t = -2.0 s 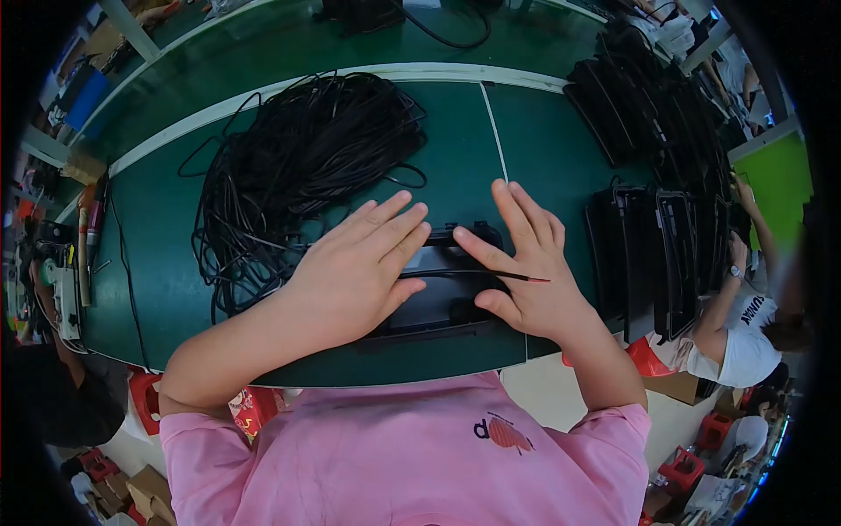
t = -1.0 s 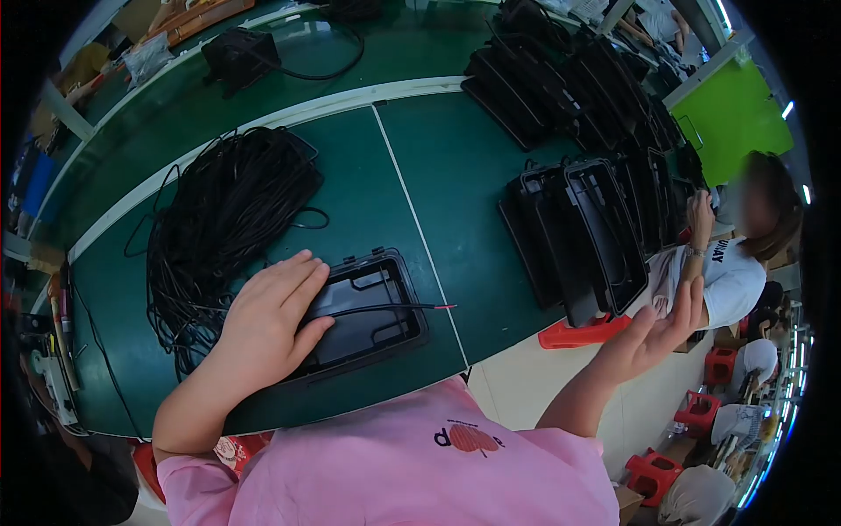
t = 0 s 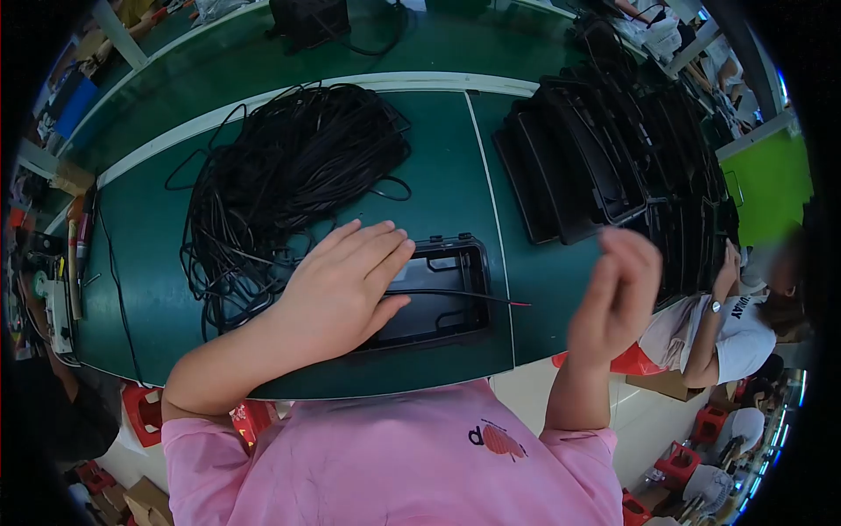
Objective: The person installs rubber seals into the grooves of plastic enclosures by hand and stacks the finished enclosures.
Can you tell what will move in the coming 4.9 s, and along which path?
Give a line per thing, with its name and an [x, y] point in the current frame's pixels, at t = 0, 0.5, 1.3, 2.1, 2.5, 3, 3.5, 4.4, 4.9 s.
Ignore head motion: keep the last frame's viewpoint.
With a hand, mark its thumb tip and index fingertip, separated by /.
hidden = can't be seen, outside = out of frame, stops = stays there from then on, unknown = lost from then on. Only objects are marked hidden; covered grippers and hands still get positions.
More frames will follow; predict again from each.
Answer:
black plastic enclosure: [418, 295] [418, 290] [438, 288] [386, 296] [380, 299] [370, 297] [361, 299] [413, 291] [400, 290]
left hand: [394, 300]/[411, 245] [396, 303]/[406, 250] [408, 301]/[405, 258] [358, 252]/[360, 242] [364, 240]/[364, 247] [345, 250]/[352, 250] [328, 262]/[349, 248] [361, 271]/[353, 261] [362, 266]/[354, 256]
right hand: [588, 250]/[605, 221] [458, 272]/[436, 247] [484, 277]/[475, 244] [448, 273]/[428, 236] [435, 278]/[409, 243] [410, 276]/[370, 247] [395, 282]/[367, 253] [572, 271]/[590, 233] [425, 278]/[426, 239]

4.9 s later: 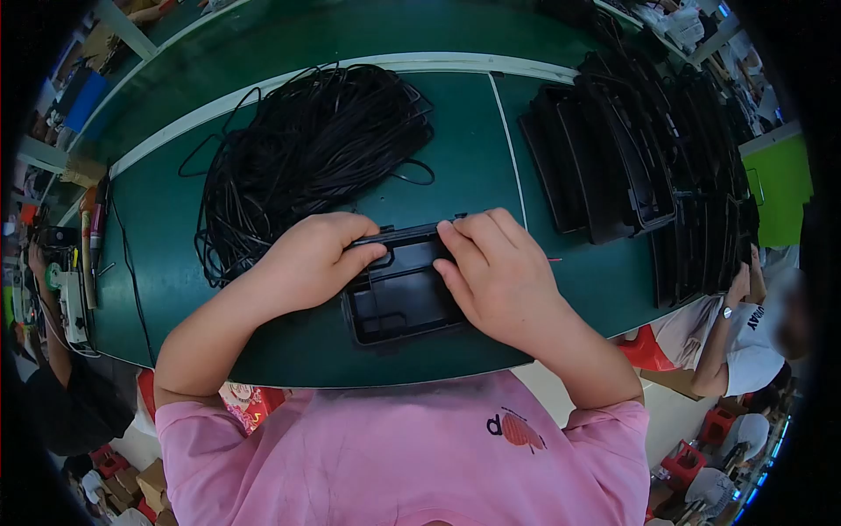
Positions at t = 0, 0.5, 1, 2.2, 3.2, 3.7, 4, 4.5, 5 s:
black plastic enclosure: [420, 281] [430, 283] [349, 9] [305, 23] hidden hidden hidden hidden hidden
black plastic enclosure: [626, 160] [626, 160] [635, 144] [407, 291] stops
black rubber seal loop: hidden hidden hidden [264, 120] [249, 19] [396, 180] [442, 308] [406, 270] [403, 243]
left hand: [381, 254]/[373, 244] [378, 251]/[369, 245] [261, 16]/[273, 30] [246, 165]/[245, 151] [205, 112]/[213, 105] [256, 201]/[273, 196] [327, 318]/[342, 316] [294, 292]/[308, 293] [298, 247]/[309, 248]
right hand: [446, 268]/[448, 228] [626, 196]/[626, 166] [635, 211]/[650, 195] [271, 104]/[288, 105] outside [578, 178]/[556, 187] [565, 263]/[551, 273] [521, 243]/[511, 256] [516, 235]/[510, 245]

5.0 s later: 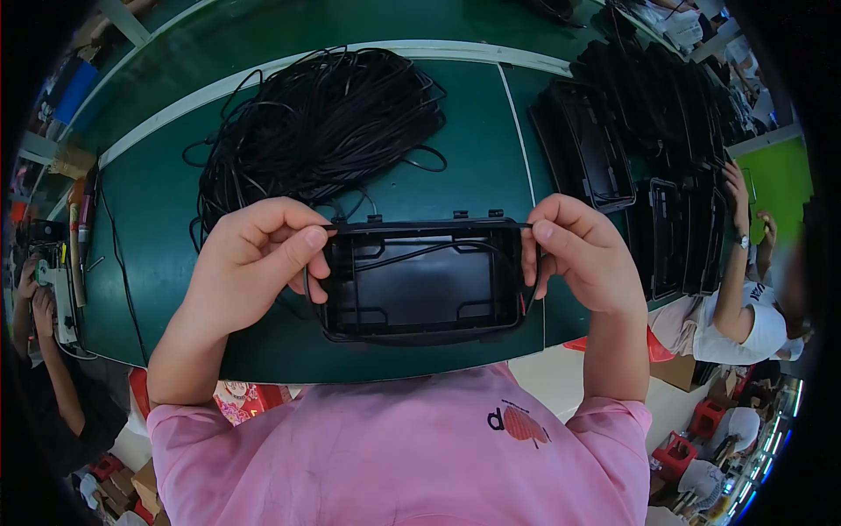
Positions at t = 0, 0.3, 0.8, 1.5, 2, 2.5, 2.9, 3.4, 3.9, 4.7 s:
left hand: [314, 231]/[325, 232] [325, 244]/[333, 231] [317, 236]/[323, 219] [330, 231]/[331, 231] [344, 223]/[337, 230] [324, 315]/[323, 270] [340, 349]/[327, 304] [337, 343]/[334, 332] [340, 346]/[331, 324] [327, 348]/[330, 338]
right hand: [536, 221]/[529, 230] [520, 233]/[521, 234] [514, 231]/[519, 225] [509, 218]/[508, 217] [493, 217]/[499, 208] [545, 287]/[518, 264] [502, 345]/[521, 311] [505, 328]/[515, 327] [494, 346]/[500, 340] [494, 342]/[495, 335]

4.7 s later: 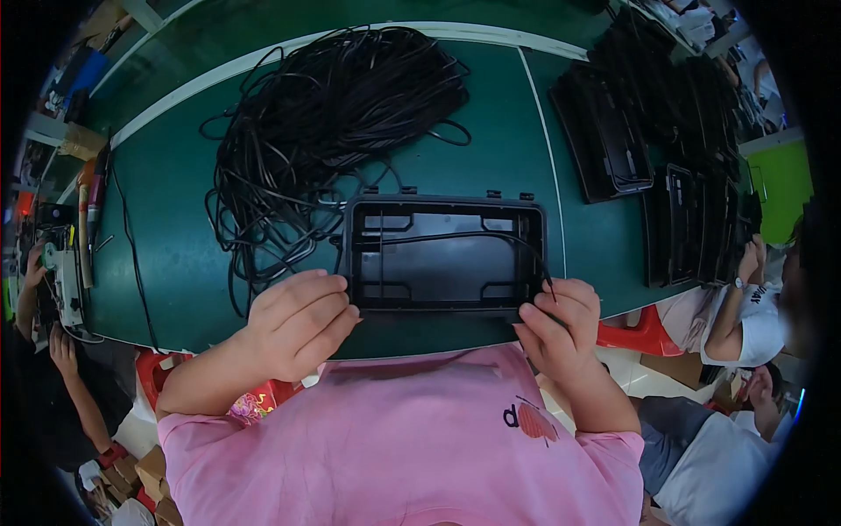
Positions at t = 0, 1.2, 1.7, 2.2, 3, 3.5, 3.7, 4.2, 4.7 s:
left hand: [347, 320]/[351, 309] [351, 320]/[352, 314] [355, 320]/[356, 312] [351, 318]/[356, 317] [425, 356]/[435, 299] [421, 319]/[415, 300] stops
right hand: [517, 319]/[521, 309] [524, 319]/[522, 309] [523, 319]/[523, 309] [523, 318]/[524, 309] [527, 191]/[539, 185] [448, 205]/[484, 195] [432, 214]/[469, 203] [385, 202]/[425, 206] [360, 202]/[402, 195]

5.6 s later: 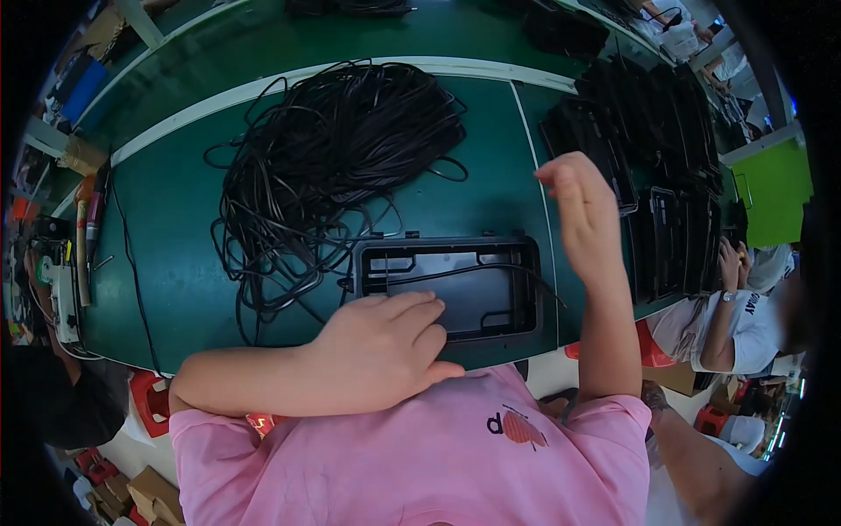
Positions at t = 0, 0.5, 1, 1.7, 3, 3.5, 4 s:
black plastic enclosure: [447, 289] [470, 292] [489, 286] [482, 277] [414, 7] [385, 7] outside
black plastic enclosure: [591, 147] [591, 147] [591, 147] [591, 147] [592, 158] [584, 167] [484, 266]
black rubber seal loop: [447, 242] [433, 263] [421, 282] hidden hidden hidden hidden
left hand: [438, 359]/[428, 330] [478, 248]/[469, 222] [446, 207]/[438, 161] [445, 203]/[449, 183] outside/[325, 13] [334, 20]/[320, 24] [348, 100]/[340, 94]
right hand: [549, 169]/[545, 179] [492, 363]/[480, 338] [529, 196]/[518, 197] [503, 216]/[508, 189] [583, 191]/[596, 178] [596, 225]/[604, 211] [521, 325]/[519, 297]

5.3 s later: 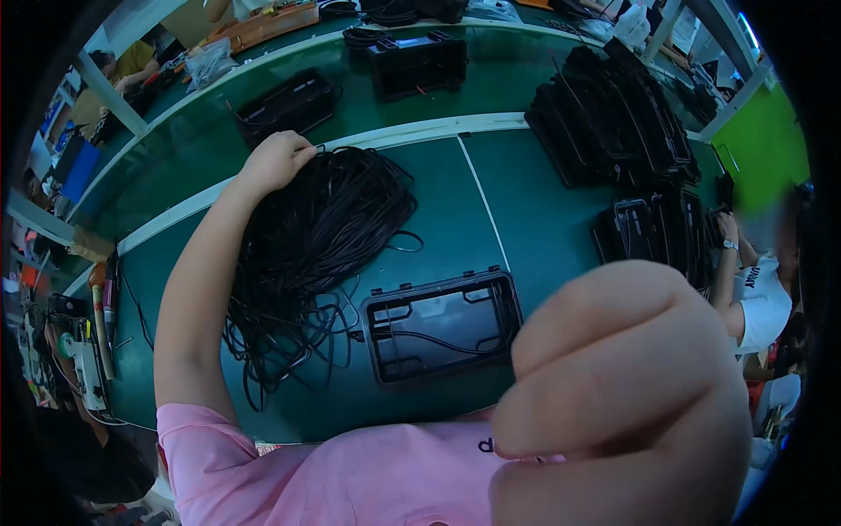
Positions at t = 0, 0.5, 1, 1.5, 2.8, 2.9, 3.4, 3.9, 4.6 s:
black rubber seal loop: [319, 150] [327, 150] [256, 143] [301, 85] [456, 318] [458, 307] [438, 284] stops
left hand: [310, 152]/[310, 145] [321, 144]/[313, 151] [245, 101]/[262, 106] [264, 104]/[291, 100] [361, 329]/[375, 330] [371, 325]/[382, 325] [363, 309]/[367, 299] [365, 305]/[364, 299] [367, 298]/[367, 294]
right hand: [473, 450]/[464, 424] [502, 473]/[499, 455] [431, 525]/[432, 512] [321, 96]/[326, 87] [553, 290]/[541, 294] [544, 287]/[534, 292] [514, 277]/[510, 264] [506, 274]/[508, 268] [513, 263]/[506, 265]

